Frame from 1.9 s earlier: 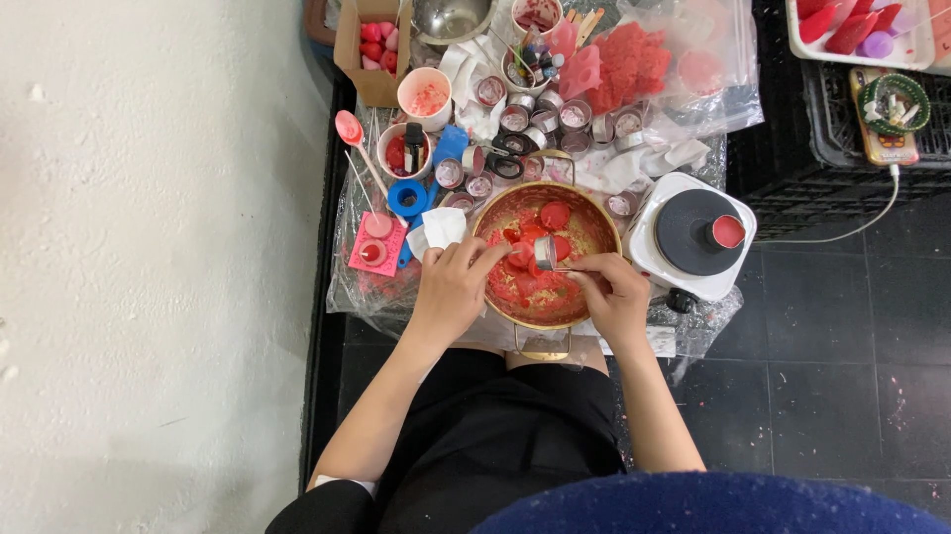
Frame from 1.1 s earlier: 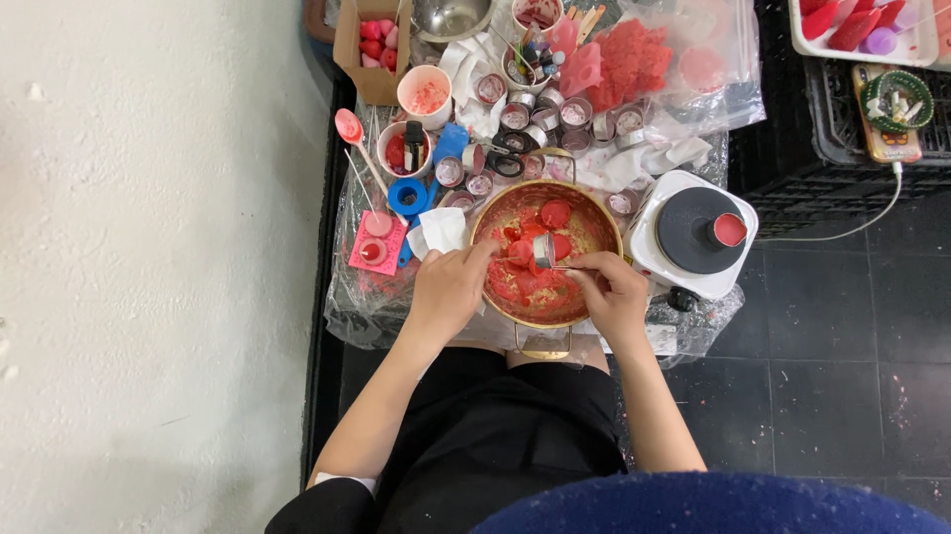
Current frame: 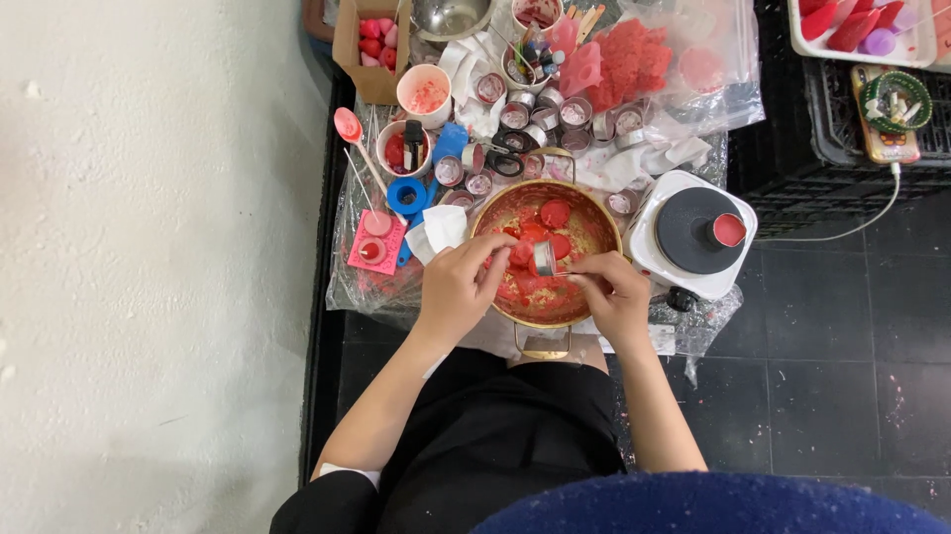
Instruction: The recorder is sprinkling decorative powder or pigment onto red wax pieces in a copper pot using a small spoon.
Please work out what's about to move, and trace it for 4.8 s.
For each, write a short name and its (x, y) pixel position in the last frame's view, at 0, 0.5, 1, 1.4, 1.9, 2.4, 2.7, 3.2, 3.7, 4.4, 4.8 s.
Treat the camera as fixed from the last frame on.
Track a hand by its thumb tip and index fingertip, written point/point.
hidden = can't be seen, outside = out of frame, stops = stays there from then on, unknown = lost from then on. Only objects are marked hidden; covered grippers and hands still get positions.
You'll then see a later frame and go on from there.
small aluminium tealight cup: (544, 258) (540, 263) (542, 256) (560, 253) (561, 250) stops
dark metal tweezers: (572, 273) (571, 278) (597, 264) (604, 256) stops
thin metal pick: (498, 263) (501, 273) (505, 271) (507, 257) (536, 252) (538, 251) (539, 250) (547, 259) stops
left hand: (509, 252)/(510, 243) (536, 287)/(532, 244) (537, 278)/(526, 243) (519, 266)/(518, 246) (526, 263)/(529, 249) (529, 261)/(530, 247) (528, 261)/(529, 248) (538, 270)/(541, 257) (532, 267)/(536, 256) (536, 266)/(537, 253) (543, 271)/(544, 257)
right hand: (573, 275)/(576, 267) (569, 280)/(573, 270) (552, 280)/(588, 266) (561, 275)/(592, 261) (569, 267)/(592, 259) stops

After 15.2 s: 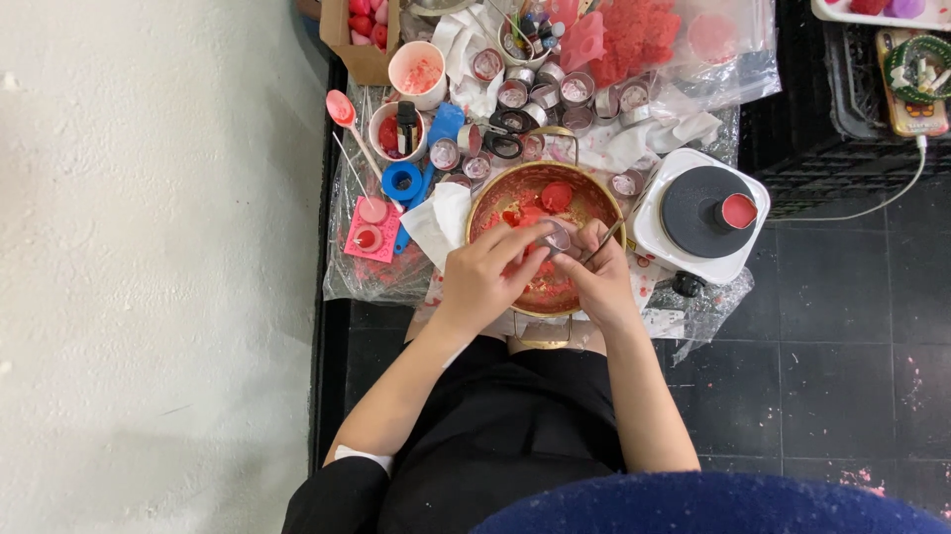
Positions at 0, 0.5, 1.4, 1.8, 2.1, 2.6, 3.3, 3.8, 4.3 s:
thin metal pick: (535, 242) (519, 220) (515, 226) (521, 227) (519, 221) (516, 222) (518, 233) (506, 243) (507, 233)
left hand: (545, 251)/(547, 228) (518, 231)/(513, 226) (518, 240)/(507, 232) (509, 234)/(510, 232) (508, 235)/(515, 220) (509, 242)/(524, 210) (522, 242)/(520, 234) (520, 253)/(508, 241) (508, 251)/(509, 237)

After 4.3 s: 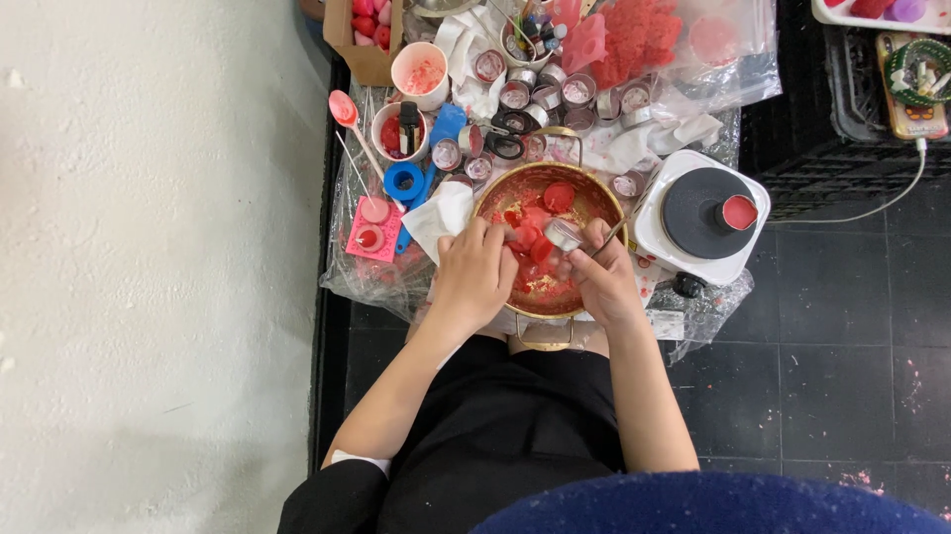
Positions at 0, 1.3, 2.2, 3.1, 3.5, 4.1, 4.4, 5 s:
thin metal pick: (508, 234) (525, 250) (528, 254) (525, 248) (526, 249) (525, 244) (526, 244) (541, 248)
left hand: (509, 252)/(510, 238) (539, 255)/(537, 250) (542, 257)/(543, 255) (534, 254)/(535, 248) (536, 253)/(536, 248) (532, 248)/(529, 248) (534, 248)/(531, 245) (542, 251)/(539, 248)

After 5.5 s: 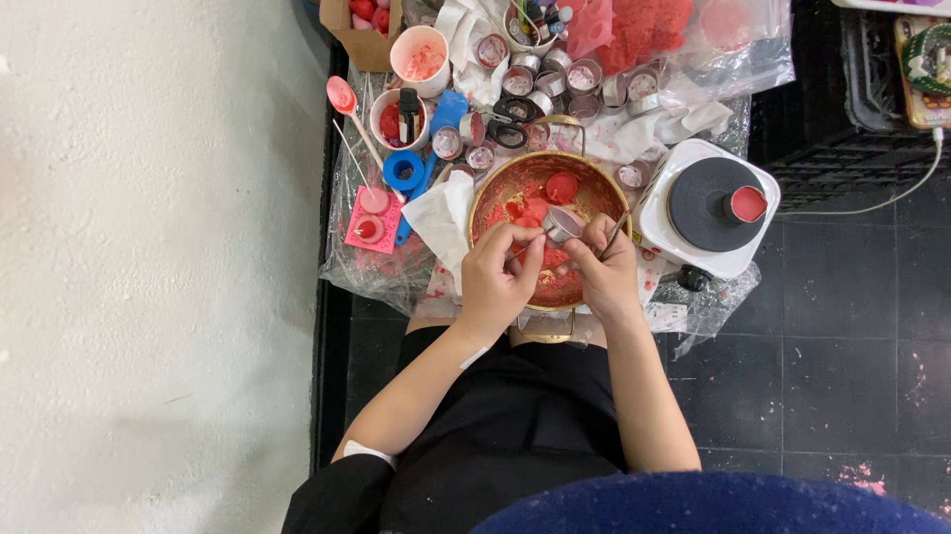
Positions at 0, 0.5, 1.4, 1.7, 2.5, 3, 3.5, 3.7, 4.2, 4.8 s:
thin metal pick: (541, 233) (548, 233) (529, 225) (518, 219) (545, 247) (525, 225) (520, 237) (521, 238) (527, 240) (539, 237)
left hand: (541, 239)/(535, 239) (546, 241)/(540, 238) (517, 238)/(539, 216) (512, 229)/(525, 208) (547, 256)/(547, 247) (518, 233)/(525, 206) (530, 237)/(531, 224) (532, 237)/(533, 226) (534, 242)/(536, 231) (535, 241)/(534, 234)

